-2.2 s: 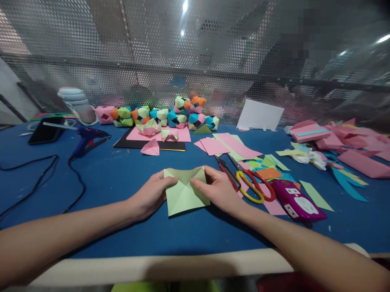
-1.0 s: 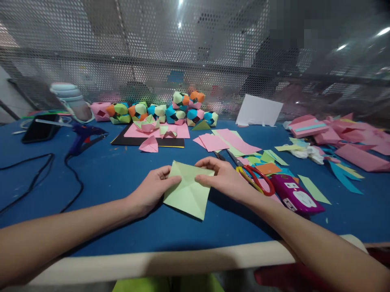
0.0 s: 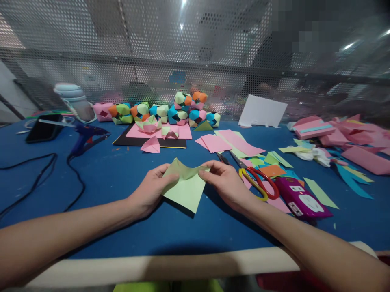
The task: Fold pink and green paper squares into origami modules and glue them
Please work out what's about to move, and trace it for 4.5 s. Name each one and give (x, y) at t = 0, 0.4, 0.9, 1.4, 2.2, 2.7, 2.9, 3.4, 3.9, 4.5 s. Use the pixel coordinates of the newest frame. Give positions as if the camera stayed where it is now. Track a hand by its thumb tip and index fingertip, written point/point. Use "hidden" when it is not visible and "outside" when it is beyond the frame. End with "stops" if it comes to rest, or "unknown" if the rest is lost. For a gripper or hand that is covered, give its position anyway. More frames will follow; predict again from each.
light green origami paper: (186, 186) (188, 190) (190, 195) (193, 200) (187, 194) (185, 199) (185, 202) stops
left hand: (184, 174)/(182, 173) (184, 175)/(185, 178) (190, 180)/(189, 183) (196, 187)/(193, 190) (189, 183)/(187, 187) (188, 178)/(187, 183) (188, 181)/(188, 186) (185, 194)/(185, 193) (187, 188)/(186, 191) (184, 186)/(189, 194)
right hand: (199, 173)/(199, 170) (198, 172)/(200, 168) (196, 174)/(199, 173) (194, 179)/(195, 180) (195, 182)/(196, 188) (192, 184)/(196, 192) (191, 184)/(196, 192) (193, 184)/(198, 194) (194, 185)/(196, 191) (196, 190)/(188, 191)

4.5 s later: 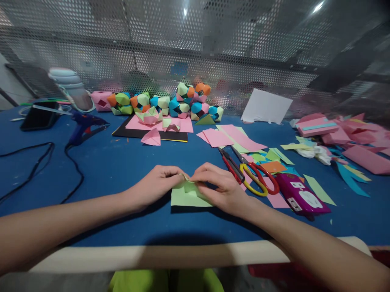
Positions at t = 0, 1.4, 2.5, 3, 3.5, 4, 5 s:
light green origami paper: (189, 195) (188, 195) (188, 196) (189, 197) (189, 198) (190, 200) (189, 206)
left hand: (186, 178)/(190, 187) (181, 188)/(192, 185) (183, 183)/(188, 187) (184, 185)/(191, 187) (185, 187)/(192, 189) (188, 185)/(191, 192) (189, 188)/(186, 196)
right hand: (198, 183)/(189, 184) (203, 189)/(190, 188) (193, 183)/(190, 187) (194, 186)/(192, 189) (194, 188)/(194, 190) (194, 188)/(195, 193) (193, 191)/(195, 194)

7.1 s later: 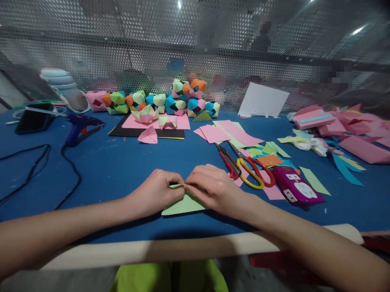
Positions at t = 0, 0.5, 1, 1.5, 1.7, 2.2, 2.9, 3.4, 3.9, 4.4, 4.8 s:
light green origami paper: (185, 203) (186, 193) (186, 188) (185, 187) (184, 192) (183, 178) (174, 169) (159, 166) (166, 164) (165, 165) (163, 163)
left hand: (182, 189)/(183, 196) (184, 182)/(182, 190) (185, 179)/(187, 181) (186, 174)/(182, 182) (188, 178)/(184, 184) (180, 171)/(172, 172) (177, 159)/(166, 158) (159, 157)/(148, 158) (167, 158)/(167, 159) (162, 153)/(167, 160) (159, 150)/(158, 160)
right hand: (187, 187)/(186, 189) (193, 179)/(192, 183) (197, 173)/(195, 181) (194, 168)/(190, 172) (195, 174)/(190, 178) (192, 169)/(194, 165) (183, 158)/(175, 161) (163, 151)/(154, 153) (170, 154)/(162, 148) (168, 154)/(162, 148) (170, 157)/(158, 150)

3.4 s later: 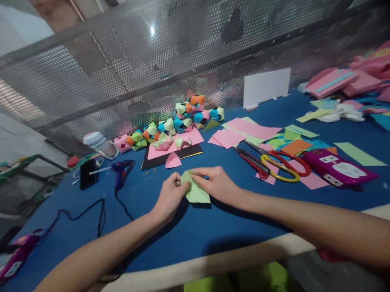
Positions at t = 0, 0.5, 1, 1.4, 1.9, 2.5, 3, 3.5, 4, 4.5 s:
left hand: (192, 181)/(184, 185) (197, 179)/(197, 179) (192, 175)/(198, 179) (189, 174)/(190, 182) (190, 176)/(193, 182) (190, 177)/(194, 181) (191, 179)/(194, 183) (192, 179)/(199, 179) stops
right hand: (195, 176)/(187, 179) (198, 174)/(190, 171) (197, 176)/(190, 171) (201, 178)/(188, 174) (195, 176)/(192, 175) (200, 159)/(193, 175) (193, 179)/(194, 177) (195, 179)/(201, 180) (195, 181)/(201, 183) (199, 177)/(199, 183)

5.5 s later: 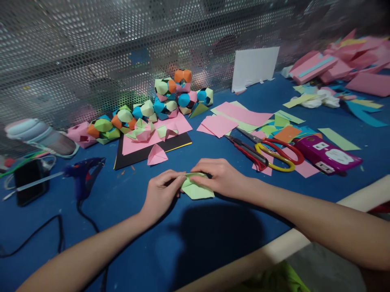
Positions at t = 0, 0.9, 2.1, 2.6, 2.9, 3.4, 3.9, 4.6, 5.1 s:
light green origami paper: (196, 187) (190, 179) (189, 180) (191, 178) (193, 175) (192, 179) (187, 177) (185, 184) (188, 183)
left hand: (186, 178)/(190, 179) (189, 181)/(184, 175) (188, 178)/(193, 172) (191, 179)/(191, 176) (191, 179)/(191, 176) (189, 177)/(190, 179) (185, 176)/(185, 182) (186, 176)/(188, 179) (186, 178)/(190, 175)
right hand: (192, 177)/(191, 180) (194, 171)/(192, 170) (194, 175)/(186, 168) (192, 175)/(187, 168) (198, 172)/(190, 165) (196, 175)/(189, 172) (192, 174)/(191, 170) (192, 175)/(191, 181) (191, 173)/(190, 176)

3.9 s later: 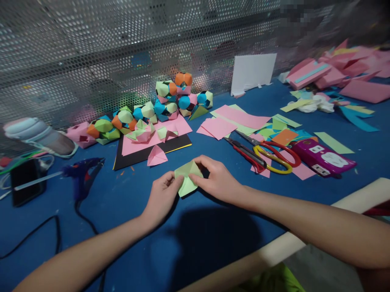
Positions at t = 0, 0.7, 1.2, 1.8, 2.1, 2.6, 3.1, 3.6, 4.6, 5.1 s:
left hand: (185, 176)/(185, 183) (186, 177)/(188, 180) (186, 179)/(190, 176) (185, 175)/(186, 176) (184, 174)/(186, 177) (187, 177)/(187, 182) (188, 179)/(188, 179) (188, 180)/(187, 182) (187, 182)/(188, 183) (187, 180)/(186, 186)
right hand: (192, 175)/(191, 171) (192, 176)/(191, 182) (191, 174)/(189, 177) (192, 174)/(188, 172) (193, 174)/(189, 174) (193, 171)/(191, 175) (192, 176)/(189, 176) (195, 175)/(191, 179) (187, 178)/(188, 181) (187, 178)/(184, 178)

